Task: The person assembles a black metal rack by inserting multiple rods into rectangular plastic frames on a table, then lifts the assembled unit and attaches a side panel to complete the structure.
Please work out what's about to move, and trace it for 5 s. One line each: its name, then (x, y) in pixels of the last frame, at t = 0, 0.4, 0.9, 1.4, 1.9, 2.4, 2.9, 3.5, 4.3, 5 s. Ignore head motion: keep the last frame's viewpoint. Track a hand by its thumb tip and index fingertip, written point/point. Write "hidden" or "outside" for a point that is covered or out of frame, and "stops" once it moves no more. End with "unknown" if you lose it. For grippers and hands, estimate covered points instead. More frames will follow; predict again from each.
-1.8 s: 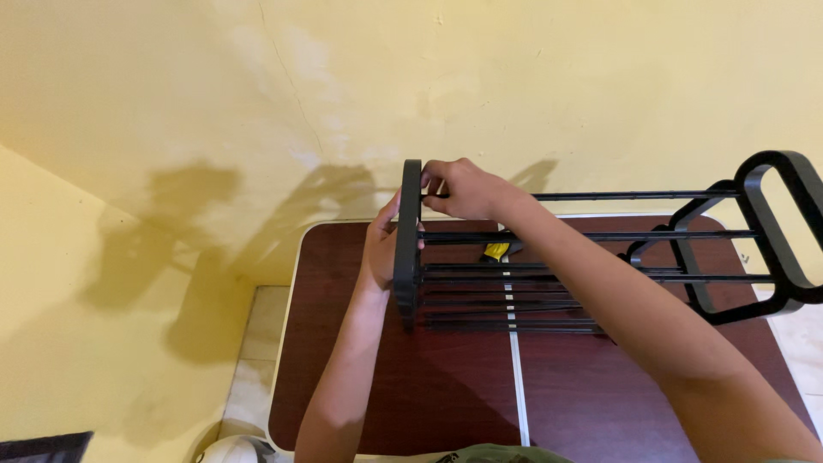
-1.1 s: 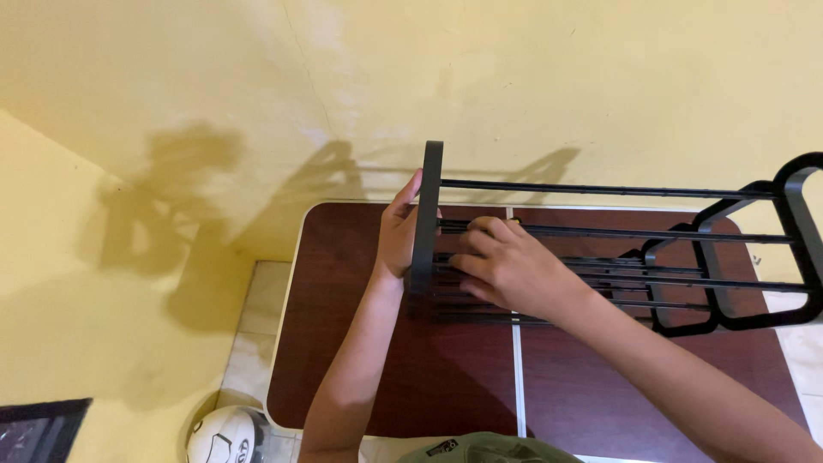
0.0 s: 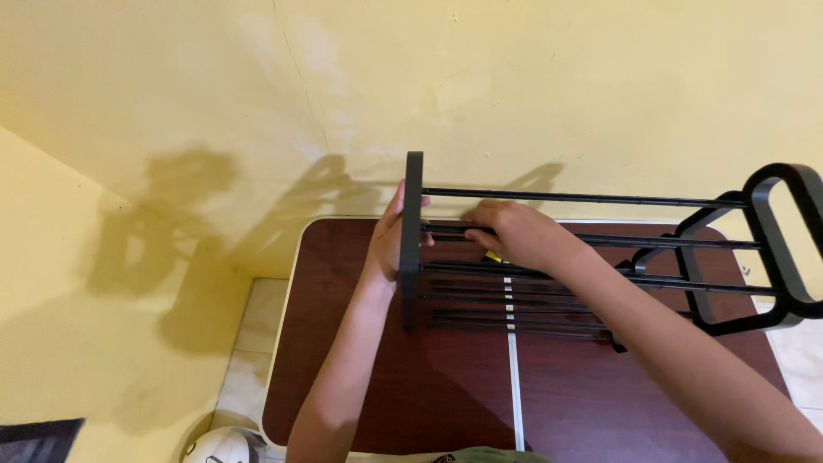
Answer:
left hand: (415, 207)/(405, 180) (420, 212)/(412, 176) (422, 205)/(420, 182) (421, 204)/(415, 175) (420, 206)/(414, 176) (418, 212)/(415, 182) (413, 210)/(410, 184) (418, 210)/(409, 181) (419, 238)/(437, 250) (414, 234)/(432, 246)
right hand: (467, 236)/(464, 220) (464, 239)/(461, 231) (466, 212)/(464, 192) (454, 199)/(453, 189) (455, 200)/(453, 189) (464, 203)/(463, 194) (464, 204)/(458, 178) (457, 240)/(452, 229) (458, 278)/(456, 265) (454, 277)/(453, 262)

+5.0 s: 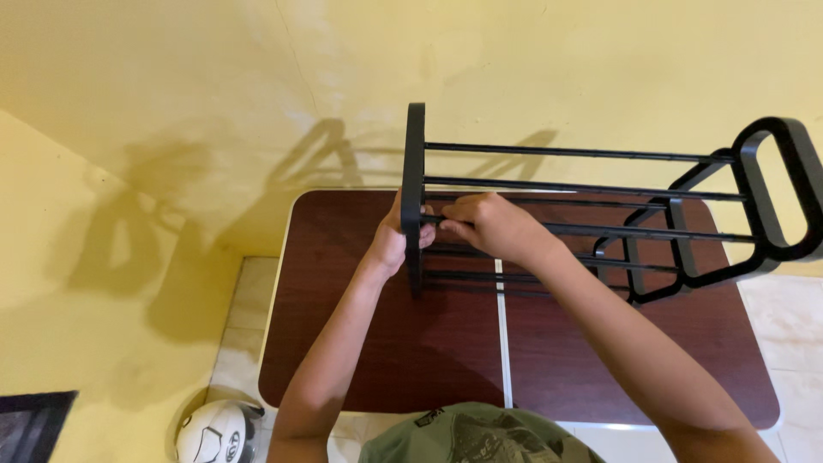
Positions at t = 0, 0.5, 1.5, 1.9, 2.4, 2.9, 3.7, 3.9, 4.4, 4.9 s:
left hand: (407, 190)/(424, 202) (390, 202)/(421, 199) (421, 269)/(407, 247) (409, 263)/(401, 246) (414, 266)/(406, 254) (427, 272)/(405, 233) (429, 270)/(420, 255) (429, 269)/(420, 253) (430, 273)/(424, 251) (374, 236)/(388, 218)
right hand: (443, 228)/(443, 215) (478, 231)/(475, 201) (441, 261)/(431, 244) (439, 262)/(425, 247) (441, 261)/(428, 245) (438, 236)/(430, 217) (441, 229)/(431, 220) (441, 234)/(429, 223) (441, 233)/(427, 224) (433, 235)/(425, 220)

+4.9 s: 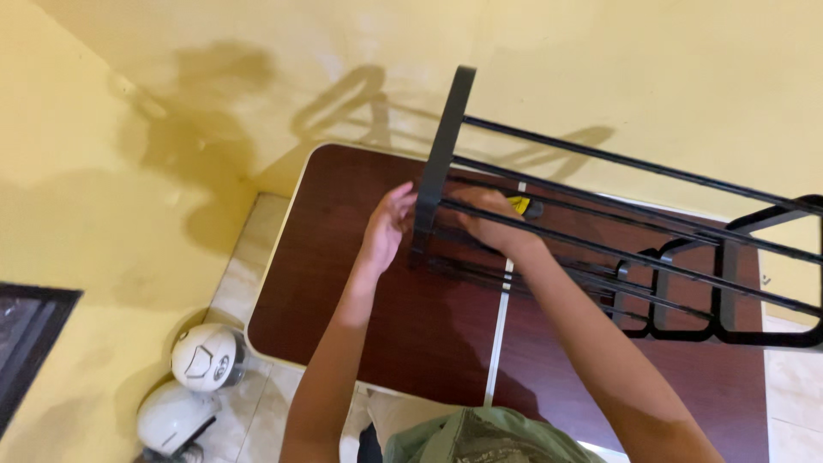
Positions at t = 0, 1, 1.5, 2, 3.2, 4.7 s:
left hand: (392, 200)/(410, 184) (446, 167)/(455, 162) (454, 177)/(459, 165) (460, 179)/(463, 162) (450, 181)/(454, 162) (447, 182)/(459, 170)
right hand: (455, 212)/(450, 194) (461, 172)/(459, 166) (460, 170)/(456, 165) (463, 173)/(458, 169) (481, 209)/(475, 190) (469, 227)/(469, 208)

